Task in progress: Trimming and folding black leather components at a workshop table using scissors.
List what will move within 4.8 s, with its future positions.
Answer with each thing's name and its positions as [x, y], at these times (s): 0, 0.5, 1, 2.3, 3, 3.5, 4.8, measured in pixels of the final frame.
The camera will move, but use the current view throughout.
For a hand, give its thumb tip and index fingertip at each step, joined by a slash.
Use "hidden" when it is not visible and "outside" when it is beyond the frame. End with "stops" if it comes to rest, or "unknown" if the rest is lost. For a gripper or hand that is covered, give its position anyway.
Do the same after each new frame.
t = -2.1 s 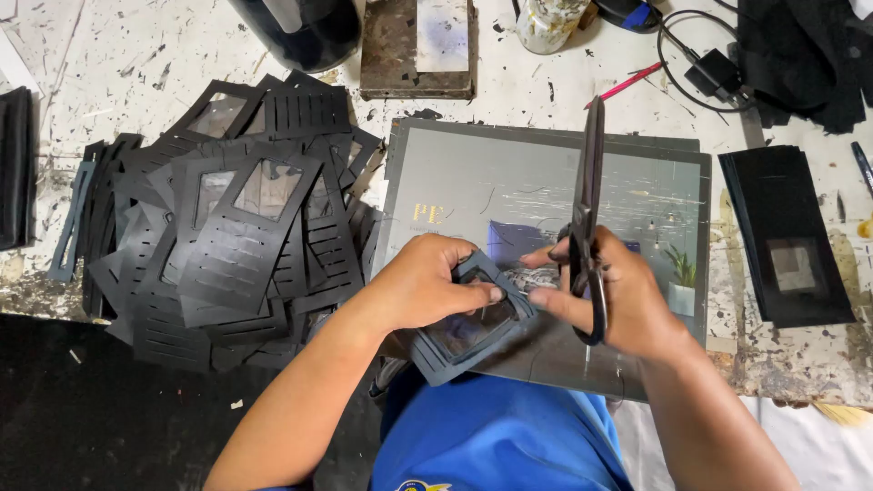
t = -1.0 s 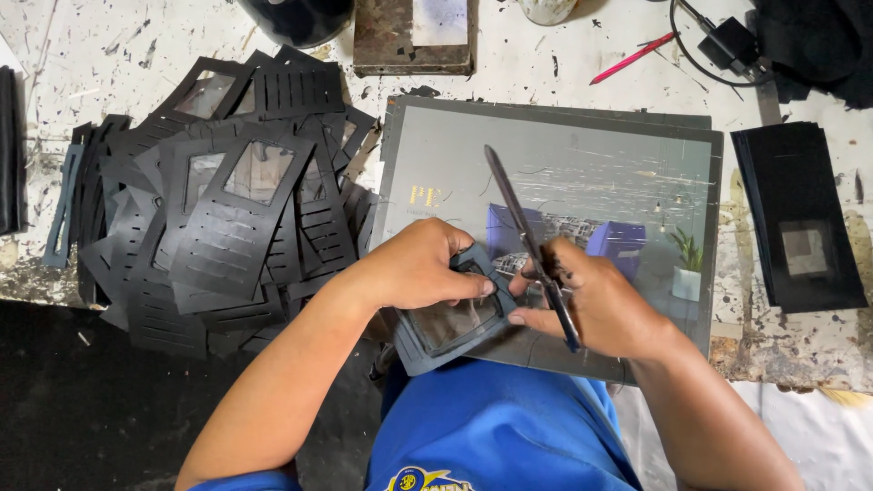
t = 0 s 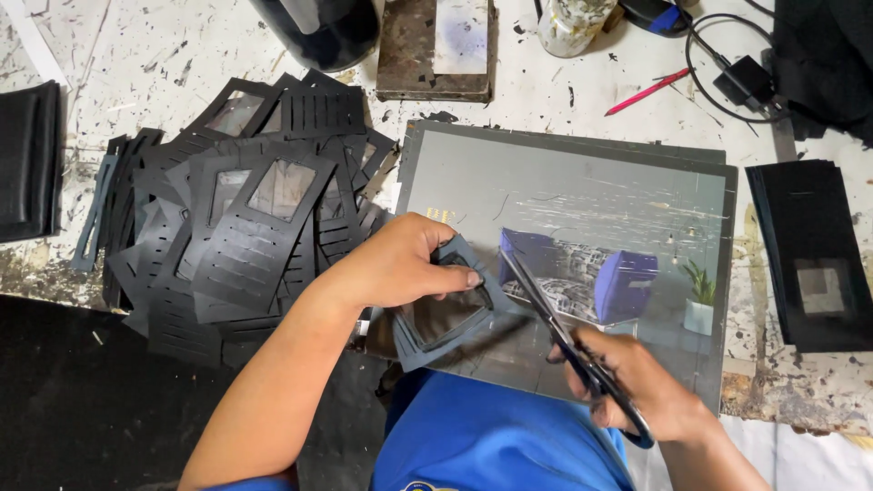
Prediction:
large black scissors: [573, 349] [556, 355] [553, 351] [569, 340] [578, 335] [583, 336] [596, 293]
black leather wallet panel with window: [452, 310] [447, 311] [443, 315] [456, 312] [462, 308] [461, 309] [511, 360]
left hand: [476, 280]/[439, 279] [470, 286]/[428, 288] [468, 291]/[430, 294] [480, 281]/[456, 291] [481, 278]/[461, 291] [478, 280]/[457, 292] [530, 355]/[528, 336]
right hand: [579, 411]/[553, 363] [577, 419]/[544, 378] [566, 419]/[540, 371] [553, 402]/[575, 369] [569, 409]/[563, 345] [573, 408]/[573, 353] [573, 377]/[580, 298]

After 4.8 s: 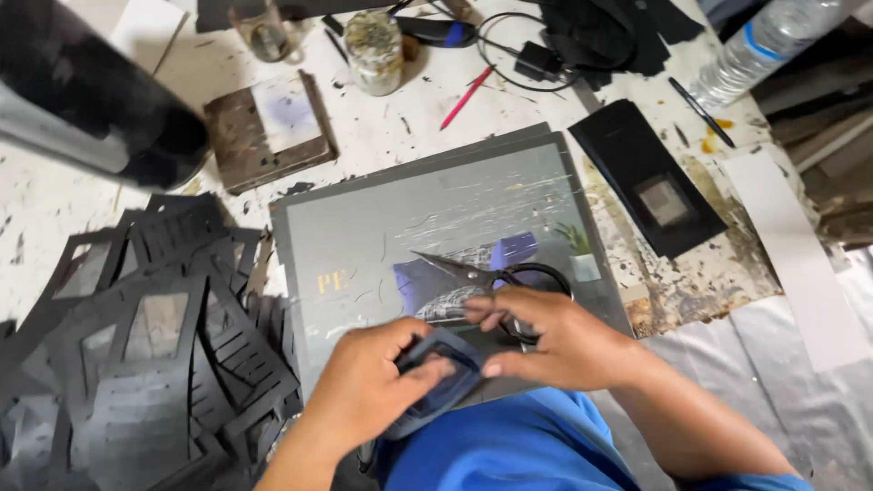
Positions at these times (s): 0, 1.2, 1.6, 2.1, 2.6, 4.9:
black leather wallet panel with window: [434, 381] [672, 177] [662, 170] [633, 188] stops
black leather wallet panel with window: [139, 382] [139, 382] [139, 382] [139, 382] [139, 382] [170, 358]
left hand: [446, 369]/[440, 352] [456, 396]/[447, 333] [441, 406]/[448, 375] [443, 403]/[426, 358] [429, 407]/[418, 406] [153, 338]/[147, 328]
right hand: [487, 373]/[467, 300] [720, 249]/[710, 242] [657, 231]/[696, 191] [649, 232]/[688, 197] [642, 206]/[667, 209] [628, 236]/[645, 208]

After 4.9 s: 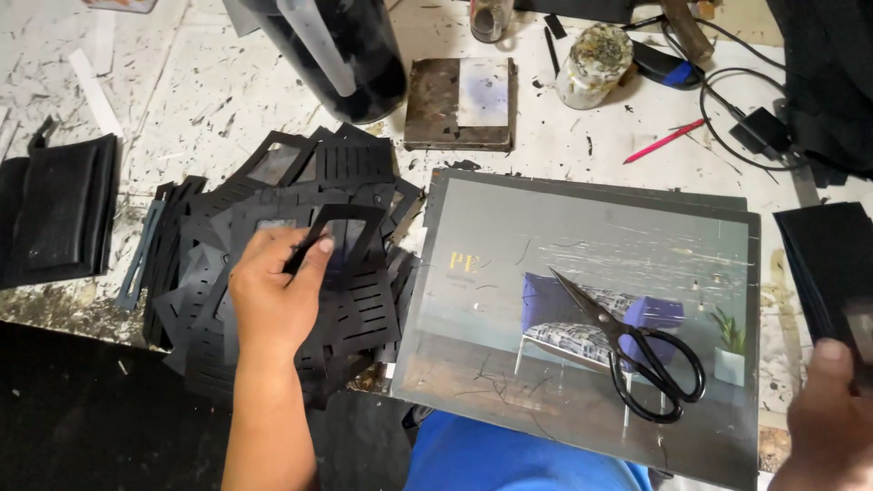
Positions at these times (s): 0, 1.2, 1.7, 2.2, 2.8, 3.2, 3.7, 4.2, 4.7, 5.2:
black leather wallet panel with window: [331, 266] [500, 374] [521, 376] [563, 363] [519, 399] [531, 391] [557, 397] [556, 400] [556, 401] [562, 393]
left hand: [324, 244]/[322, 233] [531, 307]/[548, 312] [532, 305]/[540, 307] [527, 316]/[535, 317] [532, 322]/[536, 312] [529, 316]/[536, 310] [538, 311]/[534, 314] stops
right hand: [823, 338]/[861, 316] [571, 326]/[571, 277] [578, 302]/[569, 300] [581, 306]/[582, 303] [580, 307]/[580, 311] [570, 316]/[592, 316] stops

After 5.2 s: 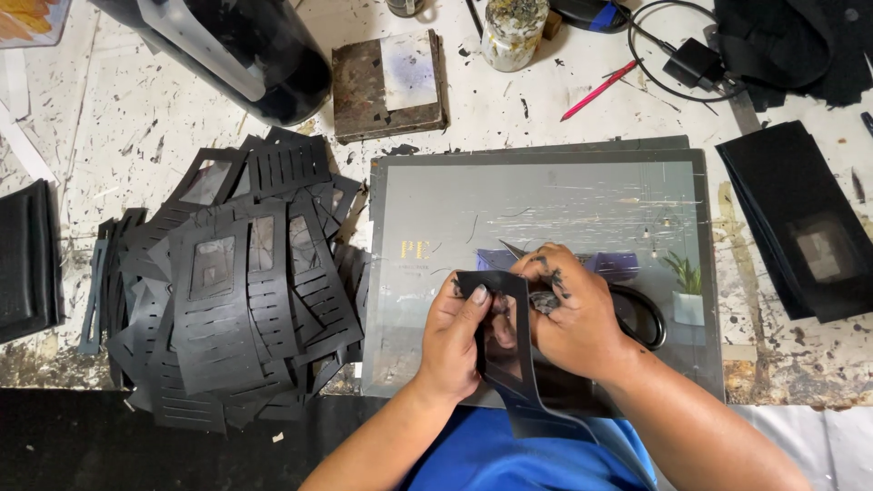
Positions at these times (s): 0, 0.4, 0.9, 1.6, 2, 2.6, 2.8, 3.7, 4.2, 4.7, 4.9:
black leather wallet panel with window: [516, 371] [477, 378] [487, 375] [464, 383] [453, 379] [491, 383] [495, 384] [504, 382] stops
left hand: [485, 291]/[488, 293] [456, 292]/[463, 291] [471, 292]/[477, 293] [462, 301]/[464, 302] [462, 297]/[474, 293] [480, 296]/[482, 298] [484, 289]/[484, 294] [496, 298]/[494, 299] stops
right hand: [511, 293]/[527, 286] [527, 274]/[532, 261] [508, 278]/[508, 281] [504, 275]/[504, 282] [503, 282]/[510, 276] [495, 293]/[514, 300] [500, 291]/[520, 304] [508, 290]/[529, 289] [505, 300]/[528, 299] stops

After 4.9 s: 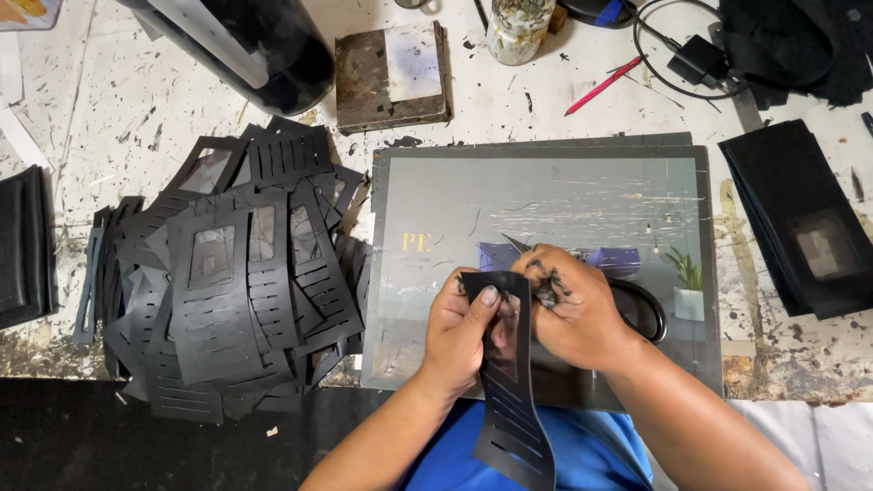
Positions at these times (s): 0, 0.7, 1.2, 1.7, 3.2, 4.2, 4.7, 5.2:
black leather wallet panel with window: [510, 378] [509, 376] [512, 377] [512, 376] [512, 363] [509, 352] [510, 350] [499, 340]
left hand: [495, 287]/[495, 292] [497, 285]/[497, 292] [495, 287]/[494, 289] [492, 290]/[493, 290] [490, 291]/[492, 294] [491, 287]/[492, 290] [489, 288]/[490, 289] [468, 279]/[474, 283]

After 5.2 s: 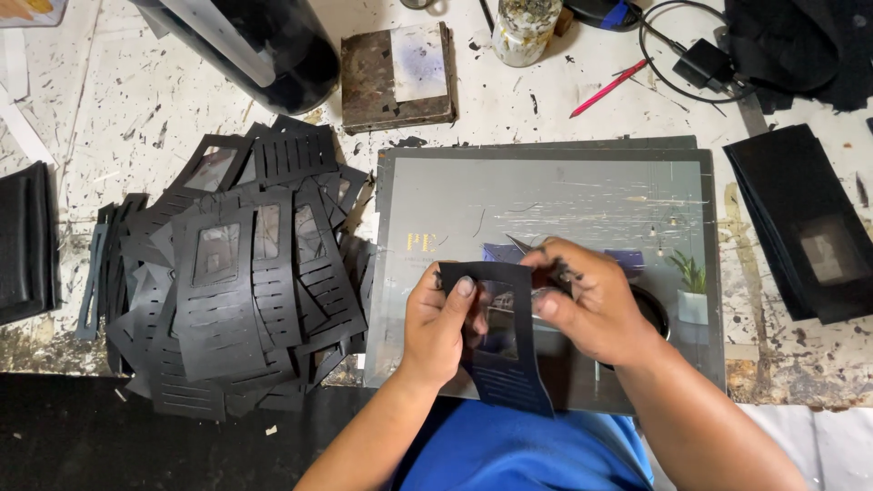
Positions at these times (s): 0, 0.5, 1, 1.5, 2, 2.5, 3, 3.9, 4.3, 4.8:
large black scissors: [589, 289] [589, 289] [589, 289] [589, 289] [589, 289] [589, 297] [611, 333] [554, 375] [554, 370] [571, 355]
black leather wallet panel with window: [499, 341] [491, 329] [473, 351] [485, 317] [470, 334] [437, 327] [425, 326] [435, 336] stops
left hand: [469, 280]/[474, 284] [473, 287]/[478, 288] [478, 271]/[478, 257] [484, 305]/[493, 305] [493, 302]/[486, 304] [462, 287]/[452, 299] [457, 293]/[442, 306] [460, 314]/[451, 321] [462, 318]/[440, 332] [461, 316]/[441, 327]
right hand: [520, 294]/[531, 278] [507, 290]/[524, 312] [492, 297]/[496, 275] [503, 280]/[508, 276] [508, 284]/[506, 279] [595, 322]/[632, 313] [601, 365]/[621, 366] [580, 421]/[551, 398] [576, 420]/[556, 388] [567, 406]/[570, 365]

